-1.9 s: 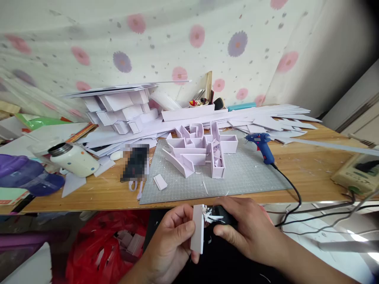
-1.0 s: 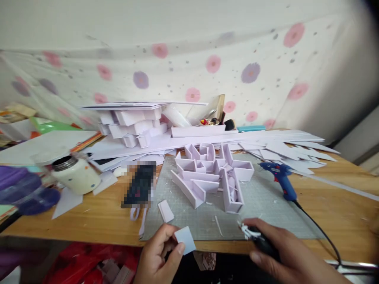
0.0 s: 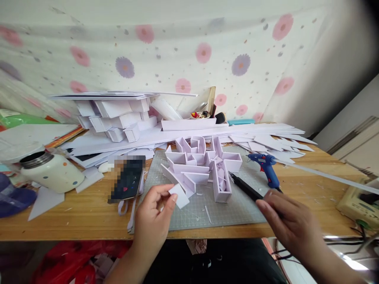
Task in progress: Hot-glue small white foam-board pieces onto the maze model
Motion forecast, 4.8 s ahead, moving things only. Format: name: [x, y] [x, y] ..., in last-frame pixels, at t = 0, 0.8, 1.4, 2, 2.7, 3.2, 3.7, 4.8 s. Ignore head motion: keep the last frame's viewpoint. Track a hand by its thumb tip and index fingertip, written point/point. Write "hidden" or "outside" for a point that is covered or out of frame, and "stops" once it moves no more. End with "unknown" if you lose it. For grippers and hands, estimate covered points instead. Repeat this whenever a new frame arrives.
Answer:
small white foam-board rectangle: [179, 196] [190, 180] [193, 188] [193, 188] [194, 189] [195, 187] [193, 188] [199, 208]
blue hot glue gun with glue stick: [265, 162] [265, 162] [265, 162] [265, 162] [265, 162] [265, 162] [263, 162] [249, 208]
left hand: [178, 195]/[175, 189] [184, 176]/[185, 177] [187, 183]/[189, 188] [187, 184]/[188, 190] [188, 184]/[189, 190] [186, 185]/[187, 191] [190, 182]/[189, 187] [189, 205]/[189, 205]
right hand: [254, 202]/[252, 205] [240, 223]/[232, 220] [241, 223]/[235, 221] [242, 223]/[235, 220] [241, 223]/[235, 220] [245, 224]/[238, 220] [268, 171]/[271, 169] [239, 225]/[241, 234]

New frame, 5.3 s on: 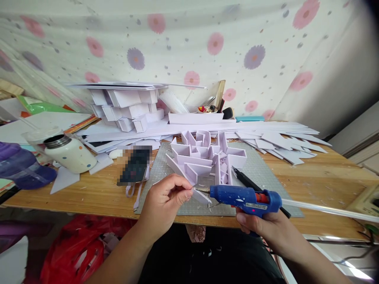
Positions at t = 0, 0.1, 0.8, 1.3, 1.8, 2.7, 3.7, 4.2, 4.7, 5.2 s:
small white foam-board rectangle: [201, 196] [201, 196] [196, 194] [195, 195] [190, 191] [188, 184] [221, 213] [224, 218] [213, 213] [186, 184]
blue hot glue gun with glue stick: [249, 199] [249, 199] [250, 202] [251, 203] [248, 203] [266, 193] [222, 167] [223, 168] [248, 173] [253, 194]
left hand: [192, 190]/[192, 191] [192, 190]/[191, 191] [186, 189]/[187, 189] [184, 190]/[184, 191] [181, 188]/[182, 190] [184, 185]/[177, 179] [213, 208]/[208, 203] [215, 212]/[211, 203] [203, 203]/[199, 201] [180, 185]/[177, 182]
right hand: [236, 214]/[244, 226] [236, 213]/[244, 226] [239, 218]/[239, 222] [240, 220]/[240, 224] [236, 218]/[240, 227] [249, 208]/[239, 202] [260, 199]/[257, 171] [268, 195]/[271, 191] [238, 188]/[227, 183] [236, 209]/[230, 203]

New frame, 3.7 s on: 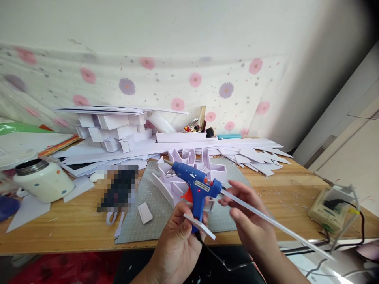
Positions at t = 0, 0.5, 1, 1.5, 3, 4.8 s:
small white foam-board rectangle: [200, 226] [202, 230] [194, 228] [171, 203] [171, 201] [177, 193]
blue hot glue gun with glue stick: [199, 183] [199, 184] [220, 187] [225, 205] [225, 207] [228, 214]
left hand: [193, 222]/[190, 218] [195, 225]/[192, 218] [185, 219]/[183, 218] [165, 203]/[162, 201] [161, 200]/[159, 199] [172, 201]/[170, 208]
right hand: [231, 209]/[229, 185] [238, 205]/[239, 201] [214, 201]/[207, 198] [214, 221]/[211, 217] [215, 222]/[217, 229] [215, 224]/[215, 210]

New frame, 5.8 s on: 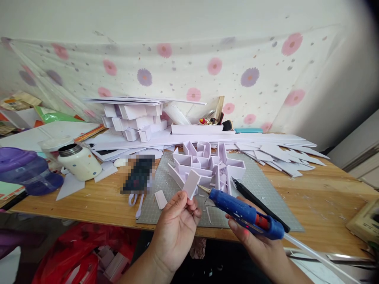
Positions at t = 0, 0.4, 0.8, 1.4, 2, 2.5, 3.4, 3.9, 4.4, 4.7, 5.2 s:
small white foam-board rectangle: [191, 184] [190, 183] [190, 182] [184, 181] [182, 177] [190, 177] hidden hidden hidden hidden hidden
blue hot glue gun with glue stick: [249, 215] [243, 218] [240, 222] [263, 191] [276, 175] [278, 178] stops
left hand: [187, 191]/[185, 198] [186, 190]/[183, 197] [185, 190]/[183, 196] [178, 187]/[174, 191] [176, 180]/[170, 176] [184, 170]/[179, 173] [188, 173]/[187, 177] [191, 178]/[190, 183] [192, 181]/[191, 185] stops

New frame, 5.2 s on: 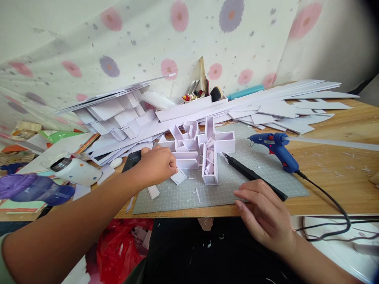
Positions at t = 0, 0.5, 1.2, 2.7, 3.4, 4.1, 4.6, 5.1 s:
left hand: [175, 169]/[174, 175] [174, 169]/[174, 176] [174, 169]/[174, 176] [131, 157]/[134, 158] [166, 198]/[170, 184] [168, 201]/[175, 178] [129, 216]/[129, 206] [123, 192]/[123, 183]
right hand: [241, 201]/[234, 196] [242, 201]/[235, 196] [241, 202]/[235, 197] [240, 202]/[232, 198] [182, 200]/[182, 171] [183, 196]/[180, 171] [187, 204]/[180, 178] [189, 205]/[180, 184]

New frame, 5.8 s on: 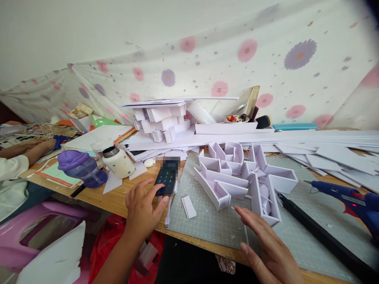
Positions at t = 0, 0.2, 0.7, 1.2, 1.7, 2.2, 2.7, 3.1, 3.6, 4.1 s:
left hand: [163, 195]/[163, 186] [163, 194]/[162, 185] [162, 193]/[161, 184] [212, 239]/[212, 210] [220, 240]/[216, 202] [158, 200]/[160, 189] [159, 195]/[162, 186] [162, 196]/[163, 186] stops
right hand: [245, 241]/[239, 212] [245, 241]/[238, 212] [245, 240]/[239, 212] [234, 226]/[234, 194] [231, 227]/[227, 194] [236, 229]/[236, 198] [236, 228]/[234, 200] stops

